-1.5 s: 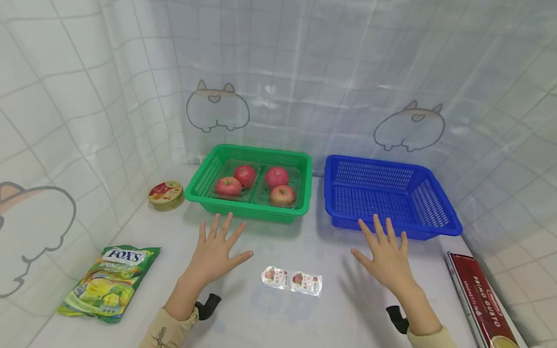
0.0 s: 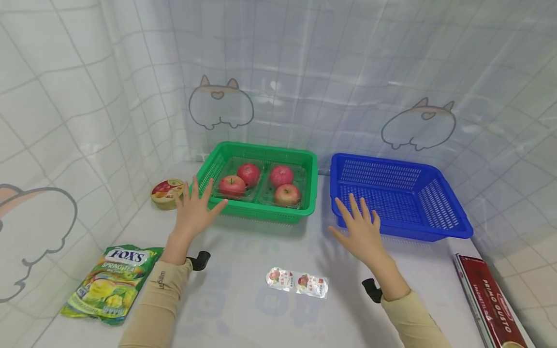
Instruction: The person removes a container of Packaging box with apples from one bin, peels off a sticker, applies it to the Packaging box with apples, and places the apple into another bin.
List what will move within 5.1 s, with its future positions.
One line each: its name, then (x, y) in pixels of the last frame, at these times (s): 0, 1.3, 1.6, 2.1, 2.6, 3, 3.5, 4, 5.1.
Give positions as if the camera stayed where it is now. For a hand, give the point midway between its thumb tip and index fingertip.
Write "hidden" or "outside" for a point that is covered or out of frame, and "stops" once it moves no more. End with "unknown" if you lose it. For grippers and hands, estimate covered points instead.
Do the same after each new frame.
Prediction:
clear plastic box of two apples: (285, 185) (285, 185) (278, 182) (279, 182) (279, 184) (279, 181) (280, 172) (278, 168) (285, 180)
left hand: (210, 190) (188, 190) (188, 191) (189, 192) (189, 192) (189, 191) (190, 185) (245, 177) (246, 173)

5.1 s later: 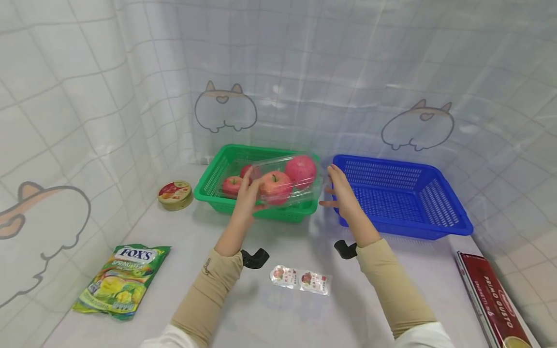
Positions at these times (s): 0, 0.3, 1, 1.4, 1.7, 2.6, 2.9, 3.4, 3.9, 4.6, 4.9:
clear plastic box of two apples: (287, 179) (295, 192) (316, 220) (319, 241) stops
white fruit label sticker: (284, 276) (284, 276) (284, 276) (284, 276) (284, 276) (284, 276) (288, 277) (286, 281) (292, 298) (294, 301) (297, 295)
clear backing strip with a fruit label: (307, 281) (307, 281) (307, 281) (307, 281) (307, 281) (307, 281) (308, 280) (307, 288) (303, 304) (308, 319) (311, 312)
left hand: (249, 172) (257, 178) (274, 208) (281, 239) (283, 246) (280, 244) (276, 264) (275, 285) (281, 297) (286, 291) (282, 289)
right hand: (325, 165) (323, 178) (343, 214) (345, 235) (342, 240) (338, 238) (341, 237) (344, 235) (293, 279) (286, 291) (293, 289)

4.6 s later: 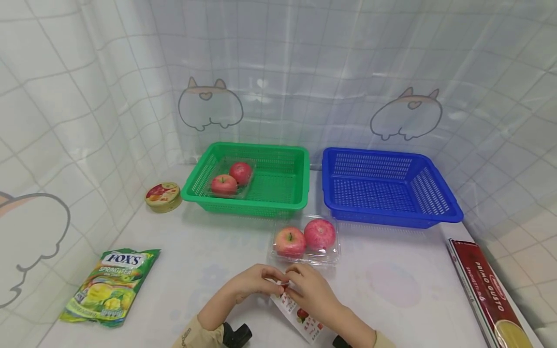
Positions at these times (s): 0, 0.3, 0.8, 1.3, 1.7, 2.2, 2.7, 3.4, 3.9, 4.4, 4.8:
white fruit label sticker: (286, 299) (289, 293) (298, 261) (301, 233) (304, 225) (305, 231) (305, 231) (305, 232) (305, 232) (304, 240) (308, 236)
left hand: (277, 290) (273, 288) (267, 281) (287, 228) (292, 230) (297, 237) (296, 240) (285, 224) (274, 220) (273, 228) (273, 223)
right hand: (276, 289) (284, 287) (303, 257) (303, 226) (306, 226) (302, 237) (301, 237) (318, 227) (327, 228) (326, 234) (330, 227)

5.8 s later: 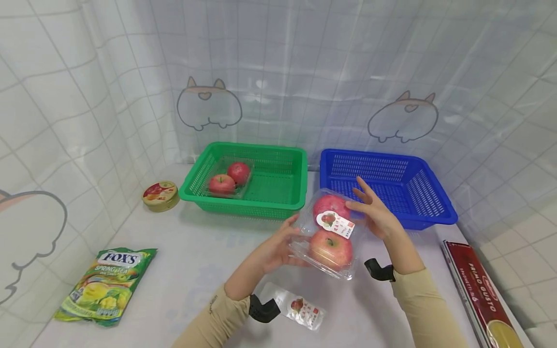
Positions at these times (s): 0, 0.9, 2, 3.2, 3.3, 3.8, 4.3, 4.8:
clear plastic box of two apples: (331, 234) (342, 189) (397, 176) (395, 191) stops
white fruit label sticker: (335, 224) (347, 180) (403, 168) (400, 184) stops
left hand: (293, 224) (314, 194) (322, 197) (322, 198) (322, 198) (322, 197) (319, 199) (295, 197)
right hand: (345, 190) (366, 197) (418, 178) (414, 196) (415, 196) (411, 182) (373, 174) (329, 176)

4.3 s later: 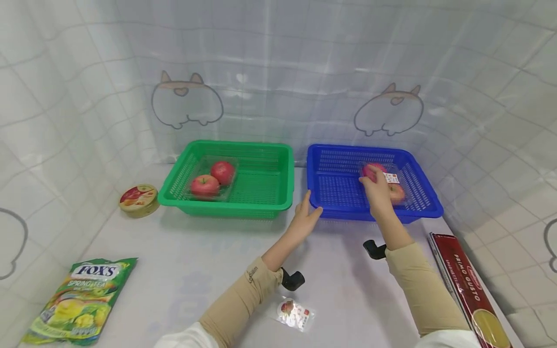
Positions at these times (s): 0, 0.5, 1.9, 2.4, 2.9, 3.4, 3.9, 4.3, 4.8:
clear plastic box of two apples: (213, 180) (213, 180) (213, 180) (213, 179) (213, 180) (215, 180) (213, 180) (217, 175) (232, 163)
left hand: (307, 198) (281, 198) (163, 193) (164, 197) (167, 197) (163, 197) (163, 197) (161, 196) (196, 172)
right hand: (360, 171) (316, 175) (230, 179) (222, 180) (214, 179) (219, 180) (220, 180) (227, 176) (240, 167)

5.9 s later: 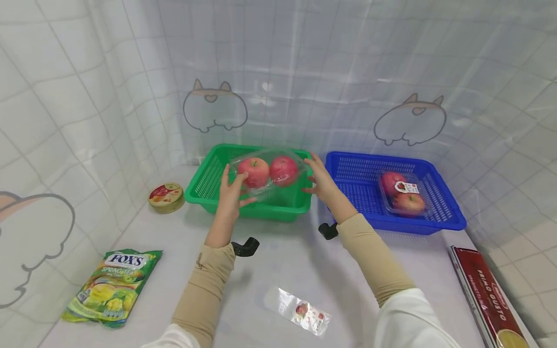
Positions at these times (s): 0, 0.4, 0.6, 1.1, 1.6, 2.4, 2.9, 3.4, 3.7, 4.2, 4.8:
clear plastic box of two apples: (269, 173) (289, 185) (298, 190) (312, 208) (319, 235) (319, 248) stops
left hand: (229, 168) (247, 174) (255, 176) (271, 192) (275, 220) (278, 235) (278, 236) (277, 246) (294, 299) (297, 314) (295, 317)
right hand: (303, 156) (313, 166) (321, 173) (338, 196) (346, 222) (344, 236) (340, 239) (347, 231) (332, 254) (309, 287) (294, 310)

